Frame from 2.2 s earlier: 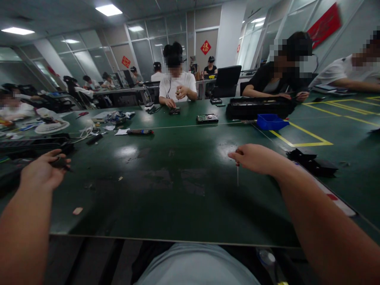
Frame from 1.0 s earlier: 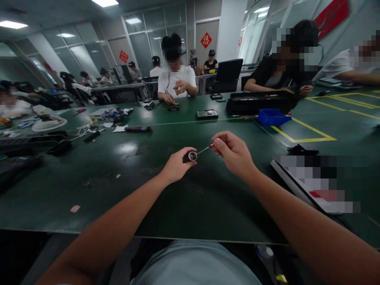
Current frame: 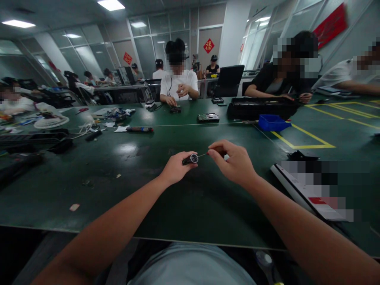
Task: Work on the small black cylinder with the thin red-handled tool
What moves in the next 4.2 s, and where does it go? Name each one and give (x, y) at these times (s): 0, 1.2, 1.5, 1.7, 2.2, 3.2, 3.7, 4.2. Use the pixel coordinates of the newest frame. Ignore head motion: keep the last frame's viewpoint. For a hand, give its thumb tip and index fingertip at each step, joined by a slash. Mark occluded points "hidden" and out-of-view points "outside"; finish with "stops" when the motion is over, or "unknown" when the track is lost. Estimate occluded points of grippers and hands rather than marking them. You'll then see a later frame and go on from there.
small black cylinder with silver rim: (191, 160) (189, 156) (189, 157) (190, 159) (188, 157) (189, 159) (181, 150) (188, 159)
left hand: (197, 165)/(198, 154) (194, 161)/(197, 151) (194, 162)/(196, 151) (195, 163)/(198, 153) (193, 162)/(196, 151) (194, 165)/(196, 154) (184, 148)/(187, 146) (192, 159)/(196, 156)
right hand: (210, 152)/(210, 152) (219, 138)/(216, 146) (220, 138)/(216, 144) (213, 144)/(210, 147) (211, 145)/(209, 149) (213, 146)/(211, 151) stops

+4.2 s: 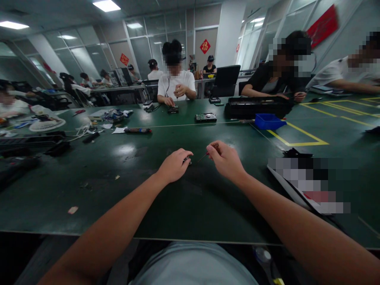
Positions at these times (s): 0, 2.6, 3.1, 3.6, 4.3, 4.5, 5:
small black cylinder with silver rim: (186, 159) hidden hidden (46, 165) (169, 152) (191, 155) (187, 161)

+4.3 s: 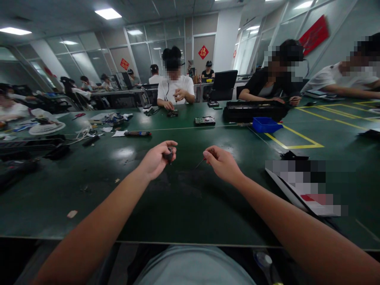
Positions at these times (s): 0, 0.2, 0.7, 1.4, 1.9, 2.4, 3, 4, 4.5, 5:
small black cylinder with silver rim: (169, 155) (191, 158) (187, 164) stops
thin red-handled screwdriver: (204, 159) (206, 157) (207, 159) (206, 154) (206, 155) (205, 156) (205, 156) (209, 153) (208, 153) (206, 155)
left hand: (170, 153)/(176, 145) (191, 164)/(197, 155) (190, 168)/(194, 159) (192, 167)/(194, 156) stops
right hand: (205, 152)/(204, 156) (206, 150)/(205, 155) (207, 150)/(206, 155) (209, 149)/(207, 150) (207, 148)/(212, 157) (205, 154)/(205, 154) (207, 152)/(203, 152) (214, 141)/(212, 148) (213, 145)/(210, 149) (206, 148)/(211, 155)

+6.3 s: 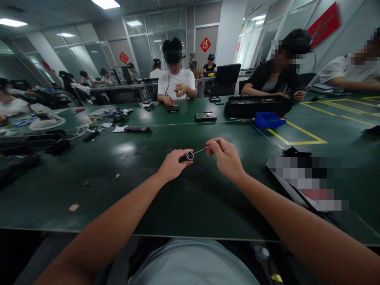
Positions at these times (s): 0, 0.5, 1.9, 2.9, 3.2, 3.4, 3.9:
small black cylinder with silver rim: (186, 157) (187, 156) (187, 159) (178, 153) (179, 148) (190, 157) (188, 157)
left hand: (191, 162)/(193, 150) (192, 161)/(194, 151) (192, 163)/(195, 152) (179, 145)/(182, 143) (187, 147)/(186, 148) (192, 160)/(195, 157) (195, 160)/(196, 161)

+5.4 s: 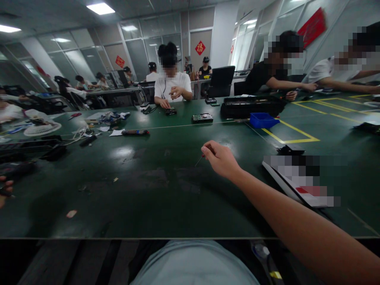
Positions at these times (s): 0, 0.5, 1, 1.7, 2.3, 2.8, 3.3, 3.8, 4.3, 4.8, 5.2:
small black cylinder with silver rim: hidden hidden hidden (174, 156) (190, 163) (189, 160) (189, 160) stops
thin red-handled screwdriver: (202, 156) (202, 156) (201, 156) (205, 152) (206, 155) (206, 149) (205, 152) (204, 152) (204, 152) (203, 150) (206, 149)
right hand: (203, 148)/(202, 152) (203, 148)/(202, 152) (202, 149)/(202, 153) (203, 148)/(202, 149) (202, 148)/(205, 153) (210, 142)/(208, 145) (202, 148)/(211, 153) (205, 151)/(202, 149) (206, 146)/(201, 146) (207, 145)/(204, 142) (210, 138)/(208, 145)

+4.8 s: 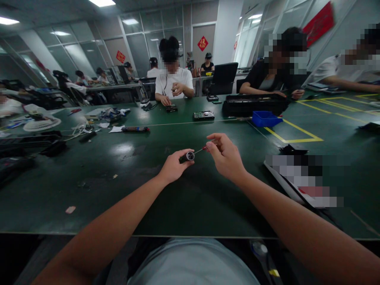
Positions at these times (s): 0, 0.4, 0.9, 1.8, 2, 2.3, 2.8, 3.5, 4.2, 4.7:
right hand: (208, 143)/(206, 140) (212, 136)/(210, 143) (213, 138)/(210, 141) (206, 148)/(204, 146) (206, 147)/(204, 147) (206, 145)/(202, 144) (206, 147)/(200, 145) (211, 137)/(208, 142) (213, 138)/(210, 142) (202, 146)/(207, 151)

